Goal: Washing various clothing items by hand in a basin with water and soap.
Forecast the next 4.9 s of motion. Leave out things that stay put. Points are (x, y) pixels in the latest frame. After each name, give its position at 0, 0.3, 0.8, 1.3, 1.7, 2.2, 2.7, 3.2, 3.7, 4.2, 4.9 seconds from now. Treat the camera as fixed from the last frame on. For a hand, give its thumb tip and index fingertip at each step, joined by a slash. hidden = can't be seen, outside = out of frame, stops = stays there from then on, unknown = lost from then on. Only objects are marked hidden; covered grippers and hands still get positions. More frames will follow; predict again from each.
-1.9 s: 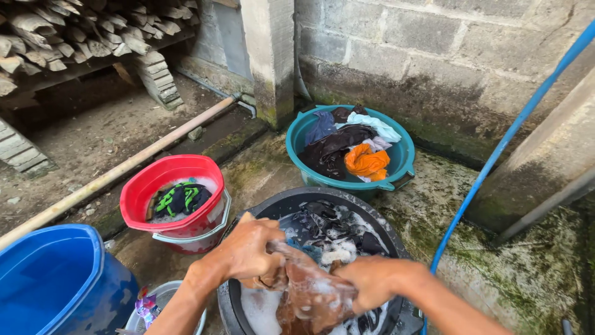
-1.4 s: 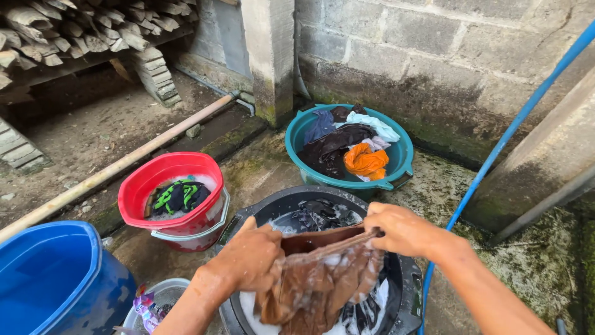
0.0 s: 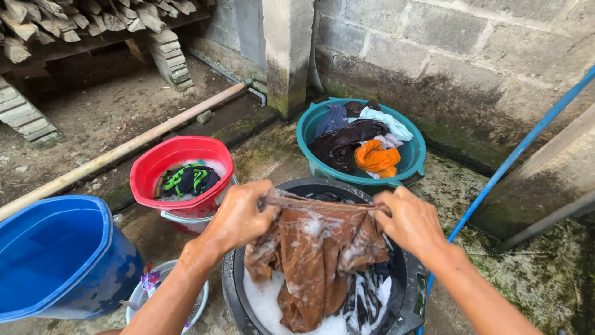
brown garment: (314, 251) (316, 240) (322, 281) (324, 287) (320, 288) (328, 294) (324, 273) (320, 273) (321, 278) (318, 276) (309, 285)
scrub brush with white bristles: hidden hidden hidden (335, 237) (345, 251) (356, 255) (379, 214) (331, 241) (336, 240) (339, 238) (315, 249)
left hand: (271, 207)/(267, 204) (277, 196)/(275, 182) (288, 246)/(291, 246) (300, 276)/(303, 268) (310, 297)/(297, 282) (294, 268)/(294, 261) (291, 249)/(287, 241) (304, 251)/(291, 255) (300, 280)/(297, 285) (288, 261)/(287, 261) (266, 284)/(273, 279)
right hand: (377, 212)/(380, 203) (393, 207)/(393, 196) (357, 251)/(353, 249) (336, 239)/(334, 229) (336, 266)/(339, 240) (358, 273)/(358, 260) (370, 229)/(372, 222) (324, 243)/(333, 228) (332, 249)/(329, 237) (338, 239)/(334, 233) (316, 267)/(304, 256)

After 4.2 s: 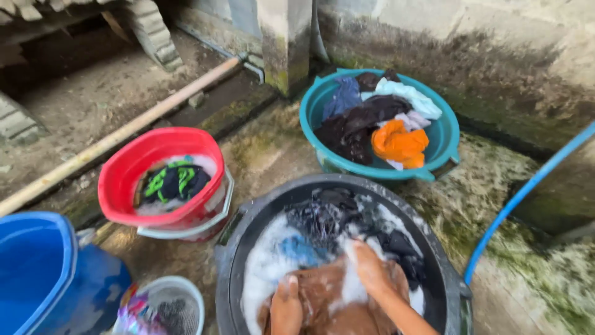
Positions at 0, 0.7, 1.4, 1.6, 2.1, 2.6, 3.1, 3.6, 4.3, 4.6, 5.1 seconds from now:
brown garment: (330, 300) (320, 315) (335, 300) (324, 314) (336, 308) (329, 316) (328, 320) outside (358, 317) (526, 239) (347, 319)
scrub brush with white bristles: (354, 251) (325, 273) (284, 303) (355, 254) (334, 271) (311, 289) (358, 259) (349, 280) (594, 62) hidden (335, 215)
left hand: (293, 281)/(292, 278) (268, 309)/(276, 300) (271, 304)/(278, 301) (274, 303)/(277, 299) (279, 303)/(288, 301) (276, 308)/(289, 304) (275, 307)/(277, 305) (309, 300)/(319, 305) (408, 222)/(329, 163) outside/(551, 131) (310, 293)/(331, 297)
right hand: (352, 254)/(347, 245) (327, 299)/(312, 285) (290, 304)/(285, 274) (342, 247)/(364, 241) (306, 275)/(301, 279) (305, 304)/(301, 296) (363, 273)/(346, 256) (344, 300)/(339, 280) (523, 96)/(533, 42) unknown

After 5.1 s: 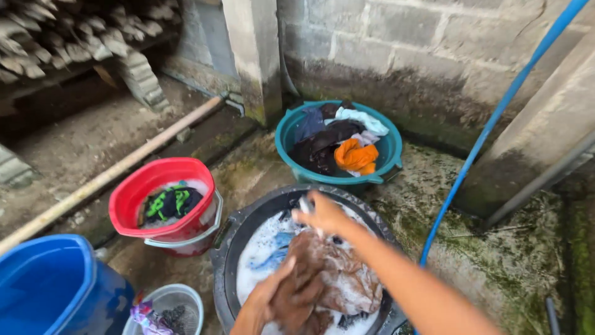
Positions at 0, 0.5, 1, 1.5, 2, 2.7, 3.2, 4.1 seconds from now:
brown garment: (321, 279) (305, 271) (316, 276) (314, 276) (307, 278) (304, 281) stops
scrub brush with white bristles: (308, 207) (342, 267) (285, 266) (271, 282) (285, 293) hidden hidden (343, 246)
left hand: (292, 261)/(309, 266) (255, 256)/(262, 248) (268, 279)/(270, 271) (258, 286)/(252, 274) (245, 278)/(244, 270) (247, 277)/(242, 272) (251, 275)/(248, 264) (256, 270)/(255, 263)
right hand: (293, 216)/(309, 198) (340, 274)/(347, 248) (287, 258)/(282, 277) (265, 289)/(254, 277) (347, 258)/(349, 238) (337, 259)/(337, 238) (310, 272)/(306, 254) (334, 256)/(344, 239)

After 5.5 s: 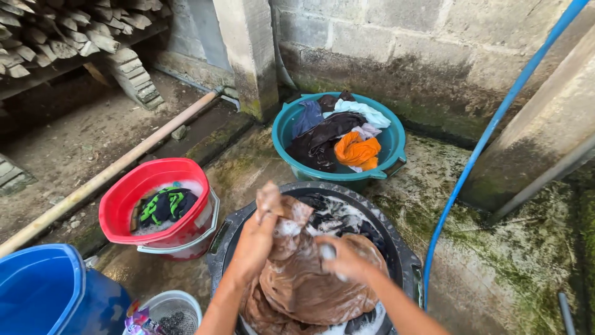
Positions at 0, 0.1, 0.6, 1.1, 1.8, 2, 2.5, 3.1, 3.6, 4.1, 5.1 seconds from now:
brown garment: (307, 277) (307, 277) (313, 277) (303, 282) (304, 282) (309, 276) (309, 274) (306, 273) (312, 275) (306, 277) (298, 236)
scrub brush with white bristles: (331, 256) (340, 261) (352, 233) (352, 279) (325, 275) (314, 280) (280, 296) hidden hidden (343, 268) (358, 197)
left hand: (276, 212)/(285, 212) (265, 210)/(280, 212) (259, 282)/(264, 277) (257, 306)/(255, 286) (259, 319)/(264, 309) (257, 310)/(256, 307) (255, 311)/(256, 307) (257, 306)/(258, 304) (256, 309)/(257, 301) (261, 287)/(268, 272) (253, 246)/(261, 241)
right hand: (324, 269)/(311, 242) (331, 274)/(325, 256) (340, 241)/(342, 229) (348, 287)/(345, 276) (324, 275)/(334, 261) (275, 308)/(266, 287) (269, 295)/(271, 293) (325, 270)/(317, 250) (279, 287)/(276, 265) (346, 256)/(341, 261) (349, 186)/(349, 186)

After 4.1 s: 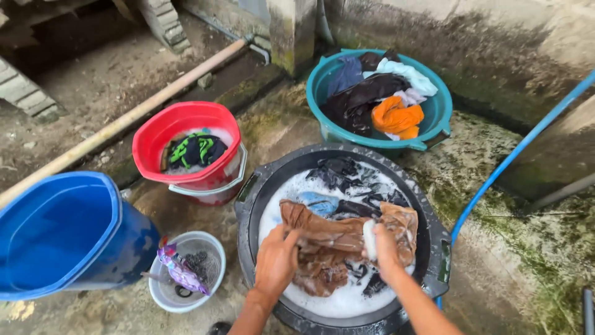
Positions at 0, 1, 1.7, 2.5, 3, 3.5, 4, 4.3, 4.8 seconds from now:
brown garment: (335, 242) (337, 201) (327, 218) (329, 216) (331, 217) (324, 224) (336, 221) (334, 229) (337, 217)
scrub brush with white bristles: (370, 239) (405, 169) (402, 201) (347, 234) (378, 218) (379, 220) (380, 222) (381, 223) (376, 228)
left hand: (292, 246)/(301, 232) (292, 205)/(300, 201) (284, 276)/(289, 275) (296, 274)/(304, 269) (291, 274)/(289, 272) (287, 286)/(283, 280) (288, 283)/(287, 280) (285, 287)/(283, 282) (301, 262)/(297, 252)
right hand: (374, 227)/(368, 232) (397, 155)/(396, 156) (395, 203)/(407, 196) (345, 251)/(340, 229) (381, 233)/(373, 208) (356, 233)/(355, 219) (317, 255)/(309, 242) (377, 238)/(375, 219) (374, 237)/(378, 215)

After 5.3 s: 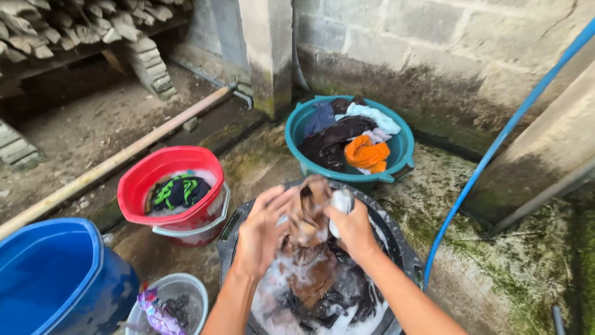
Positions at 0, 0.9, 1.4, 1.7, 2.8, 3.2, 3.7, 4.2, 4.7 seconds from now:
brown garment: (310, 237) (344, 235) (299, 241) (311, 234) (317, 233) (312, 235) (316, 260) (312, 263) (316, 257)
scrub brush with white bristles: (340, 209) (417, 228) (337, 290) (364, 222) (346, 238) (394, 234) (361, 234) (352, 255) (344, 265)
left hand: (280, 210)/(289, 186) (255, 217)/(253, 213) (271, 191)/(278, 182) (274, 198)/(289, 194) (321, 177)/(320, 171) (265, 165)/(252, 150) (278, 280)/(280, 254) (282, 263)/(274, 256) (285, 296)/(293, 277)
right hand: (325, 210)/(327, 204) (420, 201)/(412, 191) (326, 306)/(322, 290) (351, 220)/(358, 189) (336, 244)/(332, 212) (374, 233)/(371, 223) (358, 242)/(358, 225) (345, 261)/(348, 250) (337, 275)/(339, 249)

